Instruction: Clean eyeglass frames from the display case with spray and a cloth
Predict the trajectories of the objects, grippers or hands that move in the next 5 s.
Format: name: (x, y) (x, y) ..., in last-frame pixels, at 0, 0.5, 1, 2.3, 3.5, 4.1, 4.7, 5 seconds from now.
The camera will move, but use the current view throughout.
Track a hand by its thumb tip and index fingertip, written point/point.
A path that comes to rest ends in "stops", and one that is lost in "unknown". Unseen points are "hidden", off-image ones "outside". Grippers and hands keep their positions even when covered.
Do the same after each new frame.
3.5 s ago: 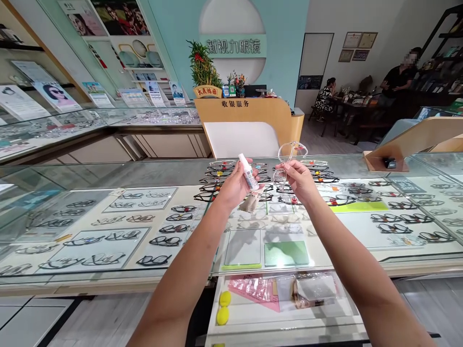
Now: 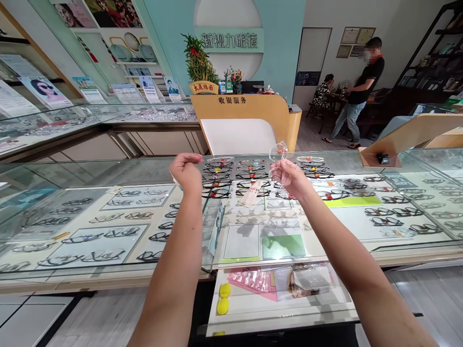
clear-framed eyeglasses: (278, 162) (277, 162) (276, 163) (277, 162) (268, 165) stops
beige cleaning cloth: (252, 194) (252, 194) (252, 194) hidden (268, 186) (266, 186) stops
left hand: (198, 166)/(195, 159) (237, 215)/(233, 215) (245, 219)/(246, 219) unknown
right hand: (280, 162)/(279, 167) (279, 162)/(279, 168) (278, 164)/(278, 168) (278, 163)/(278, 169) (272, 166)/(272, 172) (275, 164)/(272, 169) (268, 168)/(268, 174) (271, 167)/(270, 172)

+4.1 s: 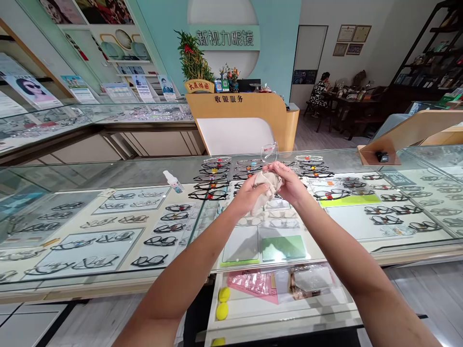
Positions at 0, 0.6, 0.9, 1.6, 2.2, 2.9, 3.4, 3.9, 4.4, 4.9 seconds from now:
clear-framed eyeglasses: (269, 163) (264, 165) (266, 165) (266, 163) (271, 159) (259, 174) stops
beige cleaning cloth: (265, 189) (260, 187) (262, 189) (260, 182) (261, 185) (249, 180) stops
left hand: (274, 184)/(272, 175) (270, 177)/(266, 178) (266, 173)/(263, 185) (273, 180)/(266, 177) (256, 168)/(260, 179) (251, 165)/(250, 173) (258, 170)/(253, 172) (262, 178)/(256, 169) (251, 165)/(251, 175) (259, 173)/(254, 174)
right hand: (274, 164)/(271, 170) (267, 168)/(267, 175) (270, 167)/(269, 172) (268, 167)/(265, 171) (276, 162)/(274, 168) (264, 178)/(266, 183) (260, 180)/(260, 187) (263, 177)/(263, 182) (260, 182)/(259, 189) (260, 182)/(258, 187)

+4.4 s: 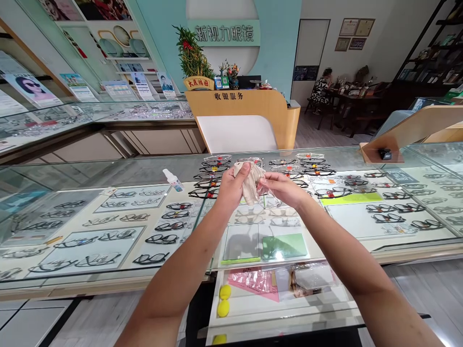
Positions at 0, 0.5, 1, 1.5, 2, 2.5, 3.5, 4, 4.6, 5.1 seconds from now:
clear-framed eyeglasses: (260, 175) (259, 176) (259, 174) (268, 168) (271, 166) (274, 181) (258, 86) (254, 67) (260, 76) (259, 79)
beige cleaning cloth: (250, 180) (249, 181) (250, 181) (245, 176) (245, 177) (248, 179) (208, 111) (189, 98) (201, 102) (198, 104)
left hand: (251, 163)/(252, 173) (260, 172)/(254, 172) (264, 179)/(256, 169) (236, 154)/(244, 160) (235, 152)/(244, 158) (270, 187)/(256, 159) (257, 119)/(205, 72) (250, 98)/(193, 49) (243, 96)/(211, 59) (242, 99)/(216, 66)
right hand: (260, 180)/(260, 187) (261, 180)/(259, 186) (263, 177)/(261, 183) (272, 168)/(272, 176) (275, 165)/(275, 173) (276, 178)/(279, 185) (345, 74)/(319, 86) (283, 105)/(317, 29) (285, 106)/(306, 57) (287, 107)/(299, 72)

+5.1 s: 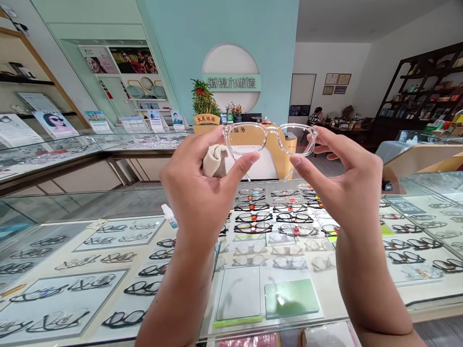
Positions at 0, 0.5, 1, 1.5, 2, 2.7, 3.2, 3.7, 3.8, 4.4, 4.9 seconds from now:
clear-framed eyeglasses: (271, 138) (263, 142) (263, 144) (270, 138) (271, 135) (270, 132) (273, 138) (269, 142) (267, 143) (271, 134) (262, 135)
beige cleaning cloth: (215, 161) (215, 160) (218, 161) (217, 157) (224, 156) (226, 158) (232, 164) (230, 161) (230, 161) (228, 156) (227, 160)
left hand: (255, 155)/(234, 130) (257, 155)/(232, 135) (259, 158)/(232, 128) (252, 155)/(230, 133) (258, 153)/(236, 129) (260, 151)/(228, 123) (265, 162)/(229, 127) (265, 159)/(231, 130) (264, 160)/(232, 130) (260, 153)/(231, 123) (261, 156)/(220, 125)
right hand: (295, 159)/(304, 130) (288, 163)/(291, 149) (282, 167)/(285, 155) (290, 156)/(304, 126) (291, 159)/(313, 106) (294, 155)/(313, 107) (293, 159)/(301, 122) (287, 158)/(288, 142) (286, 159)/(285, 146) (284, 155)/(308, 117) (293, 153)/(305, 111)

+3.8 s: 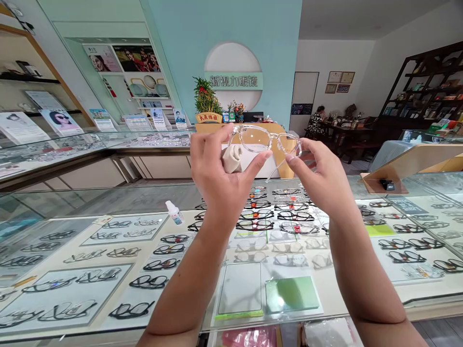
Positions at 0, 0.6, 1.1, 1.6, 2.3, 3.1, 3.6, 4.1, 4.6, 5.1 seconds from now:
clear-framed eyeglasses: (269, 141) (273, 132) (265, 133) (274, 137) (278, 139) (274, 144) (288, 139) (280, 176) (281, 187) (281, 186)
beige cleaning cloth: (233, 158) (231, 153) (230, 157) (238, 162) (253, 176) (265, 188) (242, 168) (222, 160) (227, 162) (232, 165)
left hand: (266, 157)/(235, 128) (262, 151)/(234, 121) (263, 153)/(223, 123) (276, 161)/(231, 128) unknown
right hand: (287, 156)/(287, 144) (286, 153)/(310, 115) (294, 151)/(307, 109) (301, 138)/(304, 116) (318, 132)/(305, 119) (279, 156)/(274, 151) (288, 149)/(287, 149) (286, 181)/(283, 181) (284, 190)/(283, 189) (281, 188)/(283, 190)

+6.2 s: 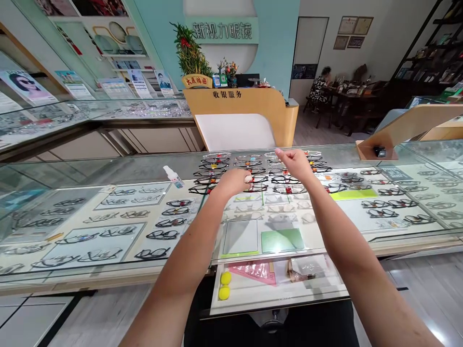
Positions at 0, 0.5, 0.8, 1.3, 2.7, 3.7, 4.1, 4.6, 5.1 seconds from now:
beige cleaning cloth: (248, 178) (248, 183) (248, 182) (248, 183) (240, 165) (245, 168) (246, 168) (243, 167) (239, 165)
dark-framed eyeglasses: (276, 162) (276, 162) (276, 162) (277, 161) (258, 156) (261, 159) (260, 158) (260, 156) (253, 150)
left hand: (250, 187)/(249, 185) (249, 188)/(249, 188) (249, 188)/(248, 188) (248, 189)/(248, 189) (260, 168)/(253, 162) (264, 170)/(257, 164) (264, 168)/(257, 165) (262, 167)/(255, 164) (257, 164)/(250, 160)
right hand: (274, 150)/(293, 162) (285, 147)/(297, 166) (278, 156)/(294, 167) (279, 156)/(299, 164) (258, 166)/(262, 171) (264, 162)/(270, 150) (265, 162)/(271, 145) (271, 162)/(281, 137) (269, 167)/(268, 151)

